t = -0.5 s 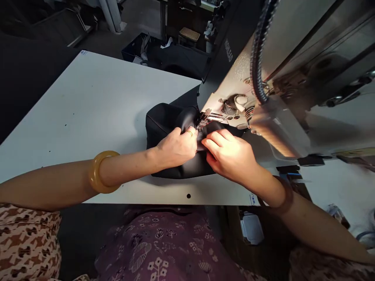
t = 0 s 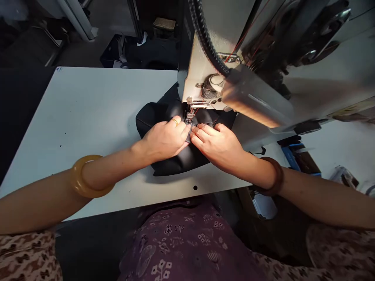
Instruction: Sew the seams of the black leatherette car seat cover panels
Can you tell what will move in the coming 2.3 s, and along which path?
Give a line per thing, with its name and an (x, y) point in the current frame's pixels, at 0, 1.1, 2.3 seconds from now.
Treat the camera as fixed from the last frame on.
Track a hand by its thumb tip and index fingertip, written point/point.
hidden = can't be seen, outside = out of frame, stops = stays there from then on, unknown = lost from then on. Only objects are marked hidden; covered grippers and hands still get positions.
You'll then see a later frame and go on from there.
black leatherette seat cover: (179, 137) (166, 140) (163, 122)
left hand: (186, 139)/(186, 129) (129, 151)/(115, 165) (180, 135)/(184, 132)
right hand: (199, 139)/(193, 138) (200, 140)/(191, 132) (199, 145)/(192, 128)

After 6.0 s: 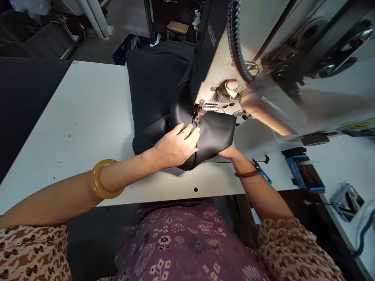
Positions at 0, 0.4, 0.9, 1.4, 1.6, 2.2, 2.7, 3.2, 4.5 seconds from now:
black leatherette seat cover: (173, 113) (171, 112) (173, 113) (175, 110) (173, 105) (175, 103) (178, 117) (179, 115) (177, 105)
left hand: (198, 148)/(199, 136) (197, 160)/(199, 140) (179, 146)/(196, 134) (182, 147)/(197, 137) (185, 141)/(198, 132) (187, 136)/(198, 128) (143, 119)/(167, 112) (181, 143)/(196, 139) (181, 137)/(194, 137)
right hand: (204, 138)/(197, 126) (197, 143)/(189, 136) (200, 148)/(201, 138) (214, 137)/(218, 141) (216, 129)/(219, 132) (215, 120)/(215, 119) (194, 165)/(203, 156) (204, 138)/(203, 139) (214, 108)/(210, 110)

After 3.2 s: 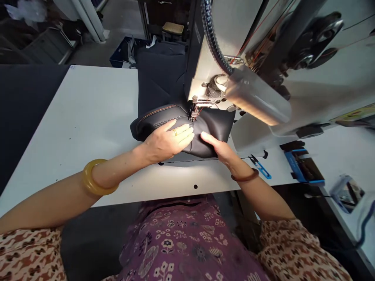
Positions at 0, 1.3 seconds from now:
black leatherette seat cover: (175, 113) (172, 103)
right hand: (200, 135)/(199, 136) (209, 105)/(206, 108)

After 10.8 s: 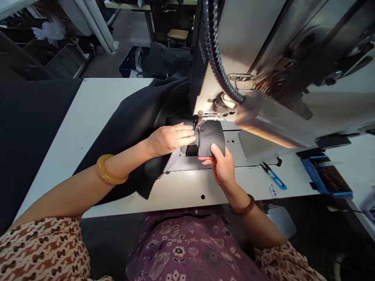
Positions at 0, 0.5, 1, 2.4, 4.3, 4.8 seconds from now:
black leatherette seat cover: (149, 121) (144, 119) (141, 119) (139, 141) hidden hidden
left hand: (187, 138)/(194, 140) (185, 124)/(191, 130) (185, 124)/(189, 129) (167, 146)/(171, 135) unknown
right hand: (211, 144)/(211, 145) (213, 130)/(213, 142) (214, 128)/(216, 142) (188, 104)/(194, 101) unknown

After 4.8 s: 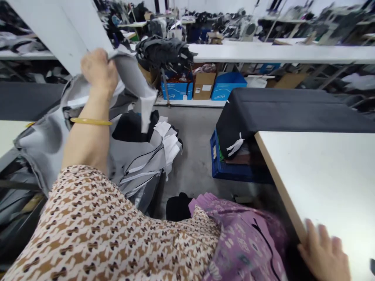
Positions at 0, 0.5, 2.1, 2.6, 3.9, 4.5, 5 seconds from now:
black seat cover with grey backing: (100, 121) (374, 105) outside outside outside outside outside
left hand: (111, 55)/(101, 61) (327, 189)/(316, 181) outside outside outside outside outside

